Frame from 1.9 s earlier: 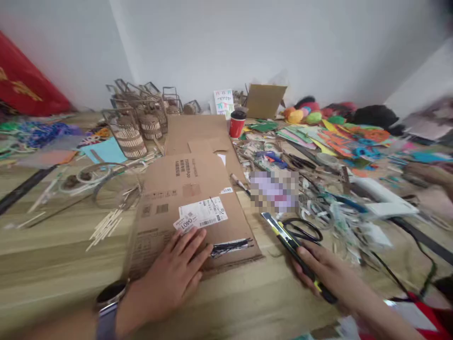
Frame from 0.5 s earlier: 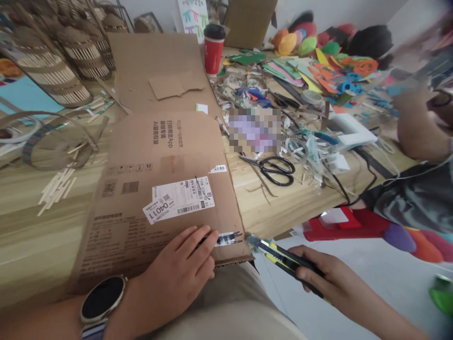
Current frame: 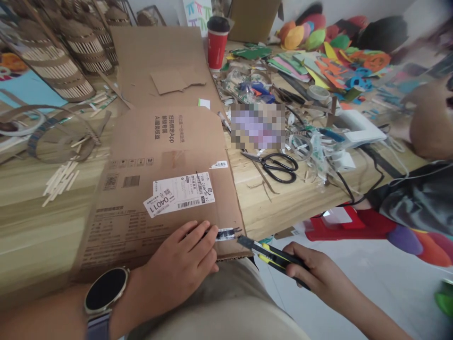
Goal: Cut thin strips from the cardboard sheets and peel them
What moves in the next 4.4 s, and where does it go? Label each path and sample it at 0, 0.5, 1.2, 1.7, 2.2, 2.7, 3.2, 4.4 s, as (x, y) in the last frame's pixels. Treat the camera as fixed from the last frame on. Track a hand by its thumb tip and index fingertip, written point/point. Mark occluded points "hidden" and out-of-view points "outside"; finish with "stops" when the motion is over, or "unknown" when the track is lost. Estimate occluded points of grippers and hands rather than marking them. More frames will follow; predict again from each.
black and yellow utility knife: (276, 260) (273, 249) (270, 220) (270, 219) (272, 226) (271, 211) (269, 218) (264, 219)
cardboard sheet with shipping label: (168, 187) (170, 178) (166, 162) (164, 161) (166, 161) (167, 156) (167, 156) (166, 161)
left hand: (217, 263)/(211, 252) (217, 238)/(224, 234) (213, 212)/(242, 209) (214, 210)/(242, 209) (210, 210)/(242, 209) (225, 200)/(240, 185) (225, 200)/(237, 184) (217, 213)/(248, 196)
right hand: (279, 260)/(289, 270) (280, 259)/(267, 233) (273, 229)/(265, 205) (276, 229)/(265, 205) (275, 234)/(264, 210) (267, 215)/(261, 200) (267, 221)/(261, 205) (262, 223)/(257, 207)

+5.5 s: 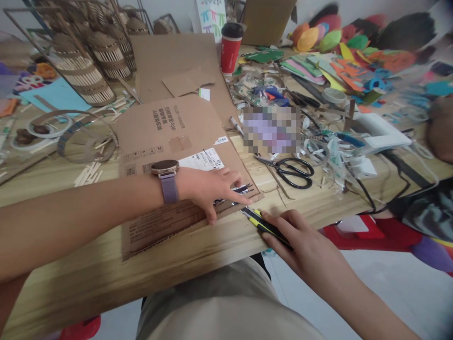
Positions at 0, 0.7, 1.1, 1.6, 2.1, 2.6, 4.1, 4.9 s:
black and yellow utility knife: (270, 230) (272, 221) (271, 219) (267, 224) (264, 222) (264, 222) (261, 224) (258, 224)
left hand: (213, 223)/(250, 205) (224, 217)/(254, 197) (225, 216)/(253, 196) (224, 214)/(253, 194) (224, 214)/(253, 194) (220, 219)/(247, 194) (213, 220)/(247, 196) (199, 226)/(238, 200)
right hand: (267, 233)/(261, 218) (268, 225)/(263, 209) (266, 224)/(261, 208) (263, 226)/(259, 211) (260, 228)/(255, 212) (259, 225)/(254, 211) (258, 227)/(251, 213) (254, 226)/(247, 210)

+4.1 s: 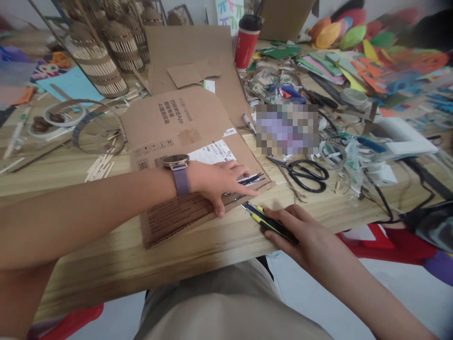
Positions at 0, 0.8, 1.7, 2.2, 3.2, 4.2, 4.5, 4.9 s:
black and yellow utility knife: (271, 225) (268, 224) (261, 231) (260, 229) (251, 234) (241, 236) (239, 240) (238, 240)
left hand: (221, 217)/(257, 196) (207, 223)/(248, 199) (209, 221)/(250, 198) (214, 219)/(250, 197) (191, 231)/(234, 211) (190, 229)/(231, 205) (190, 230)/(231, 207) (176, 234)/(224, 210)
right hand: (268, 228)/(260, 213) (263, 226)/(256, 210) (260, 237)/(253, 220) (256, 231)/(251, 216) (247, 238)/(242, 221) (238, 241)/(236, 226) (237, 245)/(235, 227) (235, 248)/(235, 228)

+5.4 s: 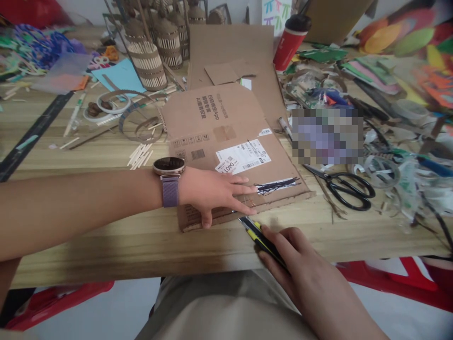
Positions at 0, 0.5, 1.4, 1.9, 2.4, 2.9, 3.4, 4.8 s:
black and yellow utility knife: (265, 245) (260, 247) (267, 232) (266, 234) (264, 236) (259, 237) (254, 238) (245, 237)
left hand: (205, 224)/(254, 214) (206, 223)/(254, 215) (210, 220)/(250, 206) (208, 216)/(254, 208) (208, 219)/(254, 208) (208, 220)/(254, 207) (209, 220)/(253, 207) (217, 216)/(252, 206)
right hand: (264, 251)/(260, 232) (258, 254)/(253, 232) (263, 236)/(259, 219) (260, 239)/(256, 220) (260, 240)/(256, 223) (256, 243)/(252, 224) (251, 245)/(249, 225) (241, 241)/(239, 224)

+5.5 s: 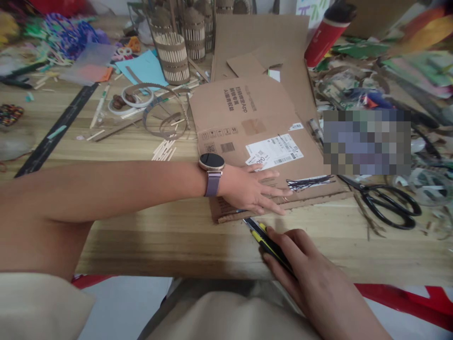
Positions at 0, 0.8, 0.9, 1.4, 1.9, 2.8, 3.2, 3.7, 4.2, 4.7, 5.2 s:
black and yellow utility knife: (270, 247) (265, 249) (263, 248) (256, 251) (253, 249) (251, 250) (249, 248) (251, 251) (246, 247) (243, 255) (248, 253)
left hand: (261, 214)/(281, 215) (262, 210)/(281, 214) (263, 210)/(282, 213) (262, 210)/(281, 214) (261, 209)/(282, 213) (261, 209)/(282, 212) (262, 210)/(282, 212) (262, 210)/(282, 213) (262, 209)/(282, 214) (260, 209)/(282, 213) (249, 214)/(246, 216)
right hand: (266, 253)/(261, 232) (262, 256)/(257, 236) (262, 255)/(257, 237) (256, 258)/(251, 235) (250, 256)/(247, 233) (251, 258)/(246, 235) (251, 258)/(246, 236) (251, 256)/(244, 235) (254, 255)/(245, 237) (252, 265)/(244, 246) (267, 253)/(250, 242)

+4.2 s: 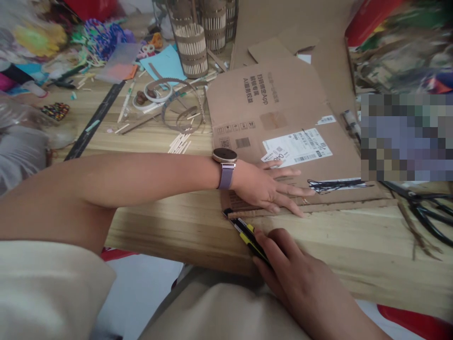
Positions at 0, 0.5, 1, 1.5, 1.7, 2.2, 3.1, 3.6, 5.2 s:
black and yellow utility knife: (256, 246) (253, 253) (258, 252) (262, 254) (264, 254) (289, 264) stops
thin cardboard strip: (310, 208) (310, 208) (317, 215) (313, 212) (317, 214) (207, 152) (198, 159) (211, 147) (197, 134)
left hand: (276, 209)/(299, 216) (275, 209)/(299, 215) (261, 213)/(259, 215) (249, 216)/(245, 216) (247, 214)/(255, 217) (178, 188)/(179, 188) (184, 207)/(173, 221) (179, 170)/(185, 168) (206, 150)/(205, 157)
right hand: (264, 255)/(256, 235) (261, 264)/(254, 244) (278, 255)/(260, 241) (274, 262)/(260, 238) (270, 265)/(259, 235) (287, 227)/(275, 208) (271, 209)/(261, 194) (330, 168)/(347, 151) unknown

